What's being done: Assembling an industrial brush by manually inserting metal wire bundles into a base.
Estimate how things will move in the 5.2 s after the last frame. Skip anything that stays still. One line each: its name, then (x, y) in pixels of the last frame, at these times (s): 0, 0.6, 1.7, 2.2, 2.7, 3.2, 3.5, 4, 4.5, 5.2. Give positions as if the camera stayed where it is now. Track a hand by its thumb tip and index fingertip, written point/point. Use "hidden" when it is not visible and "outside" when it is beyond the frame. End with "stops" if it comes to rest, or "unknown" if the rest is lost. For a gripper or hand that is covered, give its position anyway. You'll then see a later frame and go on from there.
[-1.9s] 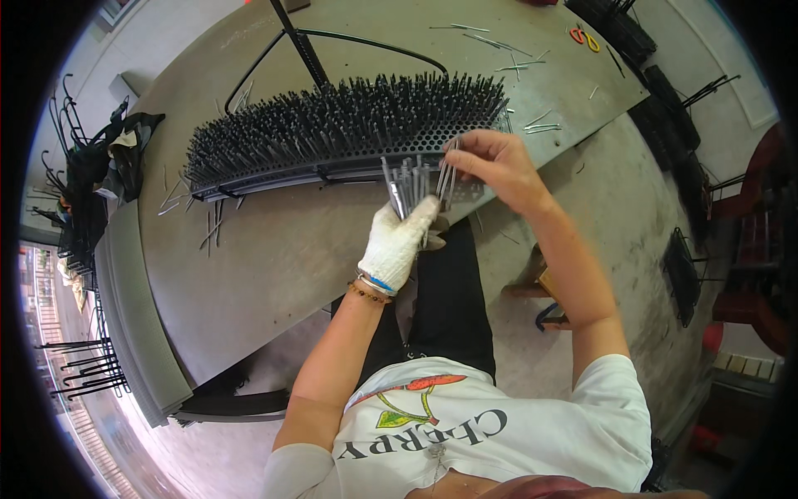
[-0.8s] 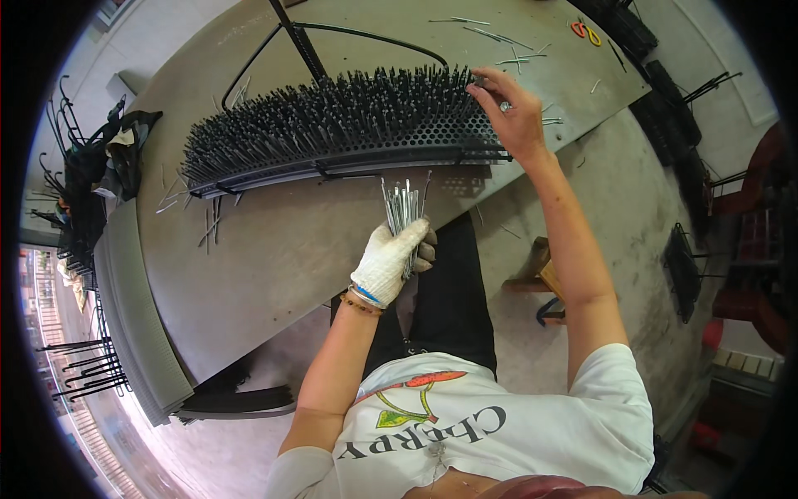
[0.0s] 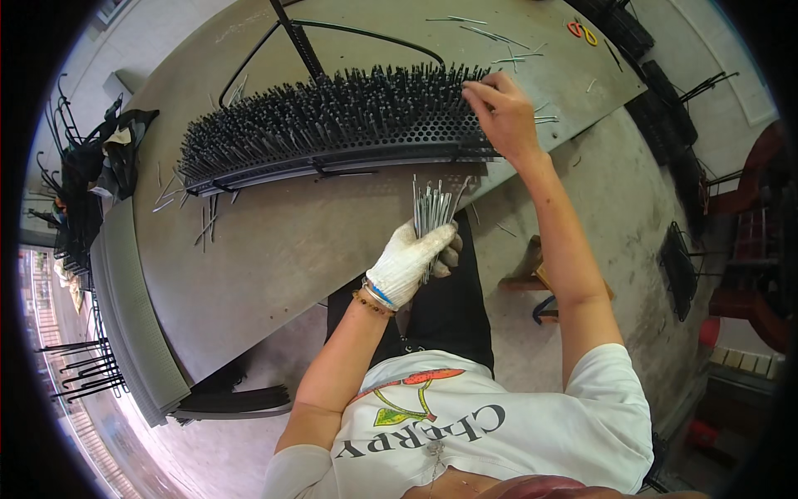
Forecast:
large bundle of metal wires: (431, 222) (434, 220) (431, 199) (444, 195) (448, 187) (439, 186) (437, 184) (421, 185) (389, 185) (415, 198)
small bunch of metal wires: hidden hidden hidden hidden hidden hidden hidden (454, 152) (443, 151) (449, 95)
left hand: (450, 228)/(453, 229) (457, 227)/(459, 226) (452, 201)/(458, 206) (466, 201)/(468, 204) (468, 190)/(468, 187) (458, 185)/(459, 183) (457, 187)/(457, 183) (447, 186)/(448, 183) (414, 182)/(410, 180) (436, 201)/(433, 197)
right hand: (470, 93)/(470, 82) (504, 95)/(504, 86) (502, 87)/(509, 89) (507, 88)/(512, 89) (506, 77)/(507, 76) (489, 81)/(491, 78) (486, 89)/(490, 75) (447, 142)/(447, 150) (451, 125)/(448, 122) (446, 94)/(447, 81)

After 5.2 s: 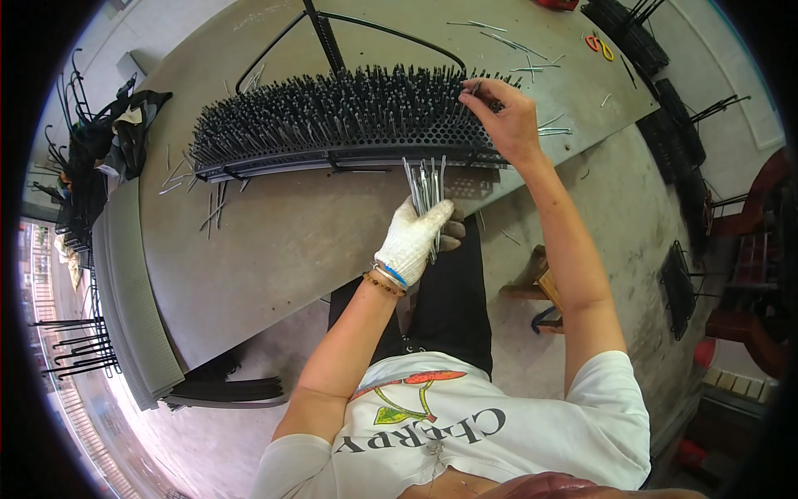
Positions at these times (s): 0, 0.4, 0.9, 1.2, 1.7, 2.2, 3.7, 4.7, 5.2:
right hand: (466, 99)/(468, 85) (463, 105)/(463, 89) (461, 100)/(459, 88) (472, 101)/(471, 87) (437, 161)/(432, 159) (471, 87)/(469, 81) (434, 159)/(434, 152) (458, 99)/(462, 89) (440, 111)/(439, 95)

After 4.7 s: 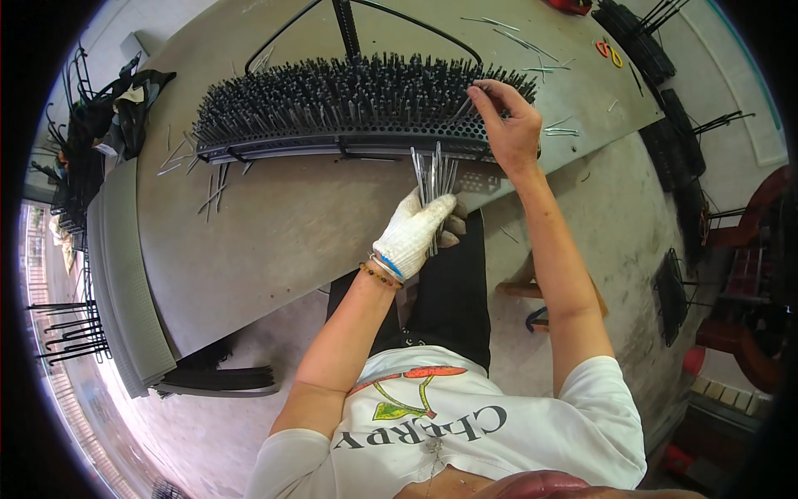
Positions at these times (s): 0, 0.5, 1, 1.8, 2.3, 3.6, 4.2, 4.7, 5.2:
large bundle of metal wires: (434, 187) (436, 186) (425, 177) (439, 185) (444, 188) (436, 185) (435, 188) (434, 184) (464, 186)
small bunch of metal wires: hidden hidden hidden hidden hidden (464, 168) (485, 102) hidden hidden
left hand: (452, 197)/(452, 196) (453, 193)/(455, 195) (445, 184)/(453, 186) (457, 194)/(456, 196) (462, 197)/(467, 201) (457, 192)/(464, 200) (454, 196)/(457, 195) (454, 191)/(459, 187) (486, 194)/(487, 193)
right hand: (475, 93)/(479, 84) (456, 103)/(456, 88) (451, 135)/(450, 122) (495, 86)/(494, 78) (481, 102)/(478, 88) (466, 153)/(461, 154) (491, 94)/(497, 75) (483, 110)/(487, 97) (523, 96)/(526, 87)

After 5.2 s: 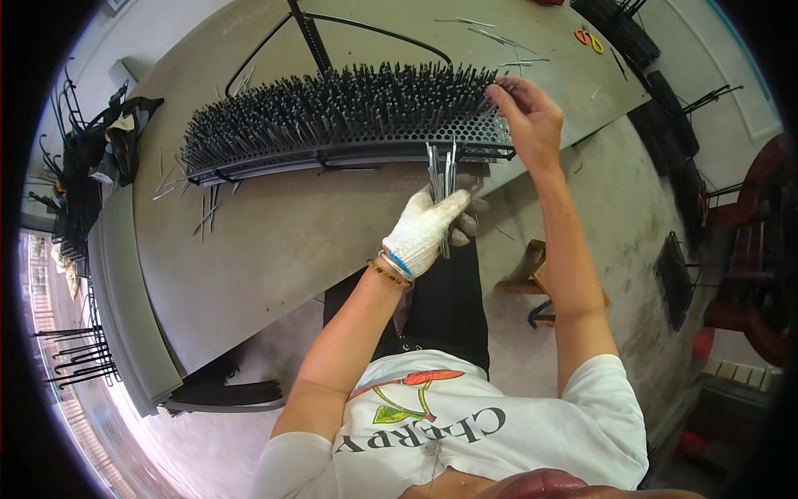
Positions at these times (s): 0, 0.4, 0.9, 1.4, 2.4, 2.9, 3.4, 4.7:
large bundle of metal wires: (443, 187) (438, 188) (437, 190) (435, 182) (460, 176) (464, 179) (472, 172) (472, 171)
left hand: (465, 193)/(468, 192) (454, 193)/(456, 197) (453, 196)/(457, 203) (451, 187)/(455, 192) (472, 180)/(476, 182) (481, 187)/(481, 189) (489, 180)/(491, 182) (486, 178)/(481, 187)
right hand: (494, 91)/(497, 81) (479, 92)/(482, 83) (469, 100)/(471, 82) (470, 100)/(471, 86) (498, 92)/(501, 82) (494, 96)/(500, 85) (492, 105)/(495, 91) (514, 116)/(508, 115)

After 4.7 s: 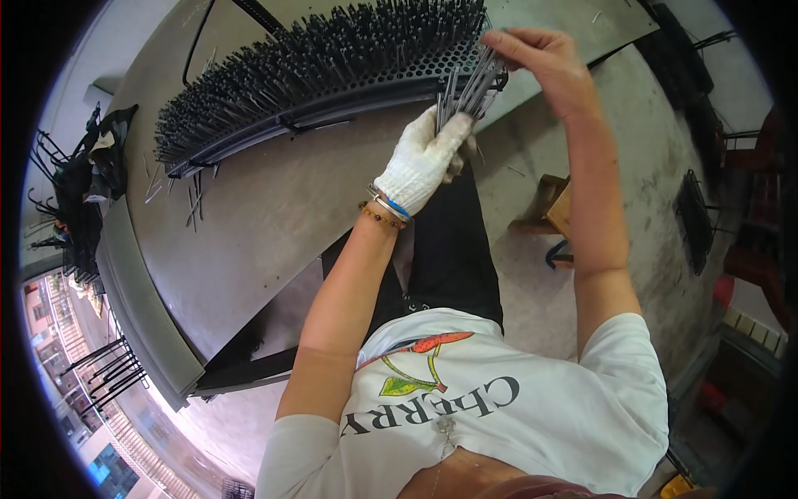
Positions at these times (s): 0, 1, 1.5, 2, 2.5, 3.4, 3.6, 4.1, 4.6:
large bundle of metal wires: (451, 110) (446, 111) (437, 103) (441, 110) (441, 106) (451, 109) (446, 105) (431, 109) (430, 109)
small bunch of metal wires: (481, 75) (480, 24) (489, 16) hidden hidden hidden hidden hidden hidden
small bunch of metal wires: hidden hidden hidden (468, 99) (501, 24) hidden hidden hidden hidden
small bunch of metal wires: hidden hidden hidden hidden hidden hidden (458, 76) (500, 47) (510, 47)
left hand: (467, 117)/(466, 127) (457, 116)/(460, 122) (450, 108)/(460, 115) (459, 117)/(464, 127) (458, 115)/(461, 126) (467, 120)/(470, 122) (465, 115)/(468, 118) (451, 113)/(461, 123) (448, 112)/(454, 121)
right hand: (492, 41)/(486, 42) (490, 4)/outside outside (470, 78)/(466, 81) (519, 5)/outside (475, 24)/(470, 12) (470, 57)/(464, 57) (531, 12)/(514, 12) (533, 24)/(522, 22)

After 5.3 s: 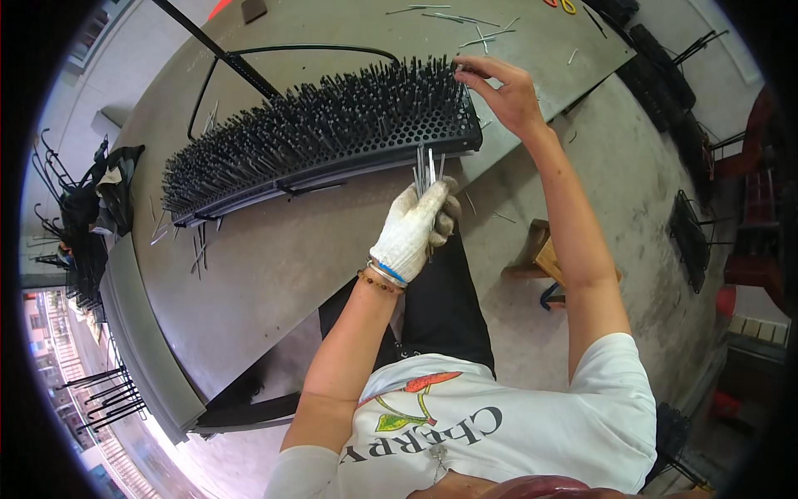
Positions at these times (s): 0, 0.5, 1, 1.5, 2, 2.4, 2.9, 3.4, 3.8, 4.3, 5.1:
large bundle of metal wires: (428, 178) (421, 176) (431, 181) (429, 185) (430, 179) (429, 180) (429, 180) (429, 178) (418, 180) (398, 183) (406, 187)
small bunch of metal wires: hidden hidden (448, 170) (467, 88) (461, 88) (455, 87) (453, 86) hidden hidden hidden hidden
small bunch of metal wires: hidden hidden hidden hidden hidden hidden hidden hidden (430, 170) (452, 115) (443, 92)
left hand: (443, 185)/(450, 188) (435, 178)/(450, 176) (447, 193)/(455, 195) (439, 191)/(451, 190) (440, 191)/(451, 189) (439, 192)/(451, 191) (437, 188)/(452, 194) (442, 193)/(451, 191) (433, 191)/(445, 194) (417, 190)/(427, 192) (425, 195)/(431, 200)
right hand: (462, 78)/(458, 65) (461, 114)/(456, 108) (452, 153)/(444, 155) (489, 63)/(487, 56) (469, 70)/(471, 62) (464, 68)/(467, 58) (463, 71)/(465, 58) (443, 85)/(450, 80) (428, 152)/(427, 160) (458, 95)/(455, 94) (452, 80)/(451, 69)

